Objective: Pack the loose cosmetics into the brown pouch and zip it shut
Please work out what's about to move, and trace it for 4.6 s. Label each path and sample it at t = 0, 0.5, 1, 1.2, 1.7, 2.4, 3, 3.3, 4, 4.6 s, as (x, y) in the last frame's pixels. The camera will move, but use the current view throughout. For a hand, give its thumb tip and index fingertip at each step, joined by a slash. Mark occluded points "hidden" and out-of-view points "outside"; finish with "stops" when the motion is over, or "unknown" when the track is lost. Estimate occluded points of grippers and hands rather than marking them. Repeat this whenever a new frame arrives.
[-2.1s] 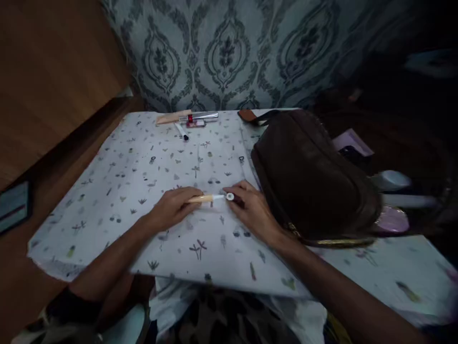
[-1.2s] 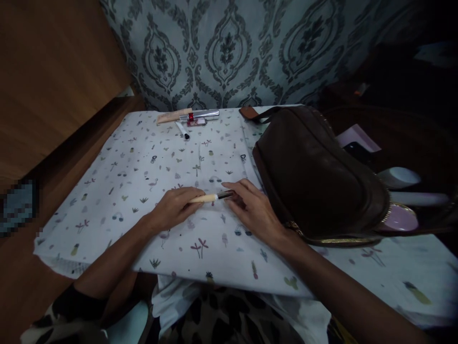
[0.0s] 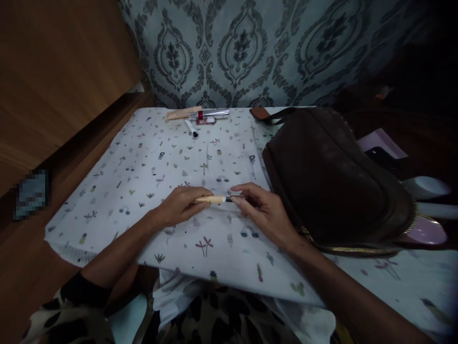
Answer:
beige cosmetic tube: (210, 199) (210, 198) (212, 199) (215, 197) (236, 191) (242, 210) (241, 211) (239, 214) (241, 219) (239, 215)
silver tube cap: (232, 199) (234, 197) (232, 200) (236, 196) (257, 179) (223, 181) (222, 186) (220, 192) (219, 194) (228, 178)
left hand: (210, 203)/(214, 198) (210, 202)/(215, 198) (212, 203)/(214, 197) (213, 201)/(213, 198) (232, 196)/(220, 198) (228, 183)/(226, 171) (223, 176)/(221, 178) (226, 178)/(215, 187) (227, 179)/(220, 190) (235, 186)/(232, 190)
right hand: (232, 198)/(229, 193) (234, 196)/(232, 196) (231, 195)/(236, 203) (241, 188)/(233, 194) (234, 194)/(224, 198) (231, 201)/(230, 213) (228, 203)/(228, 215) (227, 203)/(224, 215) (227, 200)/(217, 214) (230, 197)/(220, 205)

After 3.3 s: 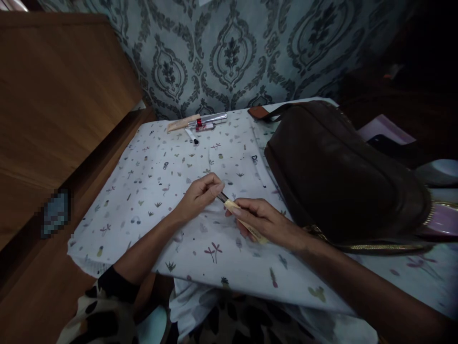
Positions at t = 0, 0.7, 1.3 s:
silver tube cap: (222, 197) (221, 199) (228, 182)
left hand: (226, 183)/(217, 193) (226, 183)/(223, 195) (235, 190)/(235, 194)
right hand: (229, 208)/(230, 220) (229, 204)/(222, 219) (231, 201)/(224, 209)

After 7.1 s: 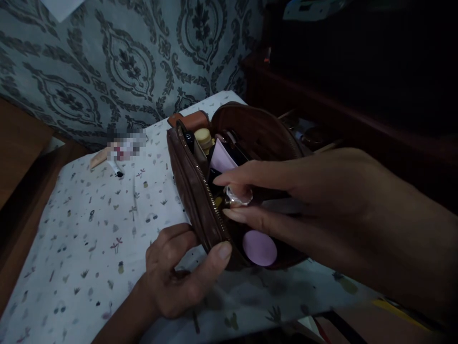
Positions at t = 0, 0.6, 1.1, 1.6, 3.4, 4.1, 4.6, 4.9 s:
beige cosmetic tube: (236, 199) (235, 199) (234, 199) (233, 205) (227, 217) stops
silver tube cap: (238, 194) (236, 195) (235, 196) (232, 202) (227, 215) stops
slim white tube: (283, 205) (283, 205) (283, 205) hidden (251, 214) (252, 185) (253, 141) (279, 36)
brown zip pouch: (236, 186) (236, 186) (234, 188) (254, 200) stops
left hand: (203, 248)/(222, 249) (205, 248)/(221, 251) (204, 246)/(219, 245) (197, 240)/(213, 220) (222, 218)/(235, 210) (218, 219)/(231, 211) (219, 219)/(231, 208) (218, 216)/(234, 205)

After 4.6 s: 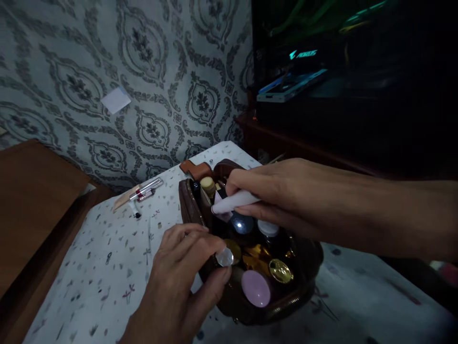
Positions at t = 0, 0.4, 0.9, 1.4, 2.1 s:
slim white tube: (235, 202) (230, 164) (233, 174) (219, 175) hidden
right hand: (236, 209)/(233, 203) (235, 162)/(231, 167) (232, 173)/(233, 178) (227, 174)/(227, 180) (214, 201)/(207, 200)

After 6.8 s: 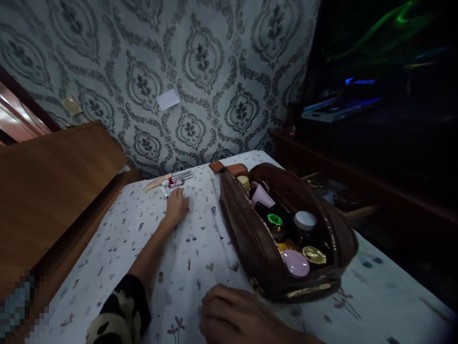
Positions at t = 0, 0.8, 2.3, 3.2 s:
small pink lip gloss: (177, 183) (177, 183) (188, 210) (196, 245)
left hand: (187, 198)/(186, 190) (179, 190)/(175, 183) (186, 212)/(185, 208) (186, 245)/(190, 242)
right hand: (201, 339)/(200, 336) (196, 277)/(190, 283) (196, 282)/(189, 284) (196, 281)/(190, 285)

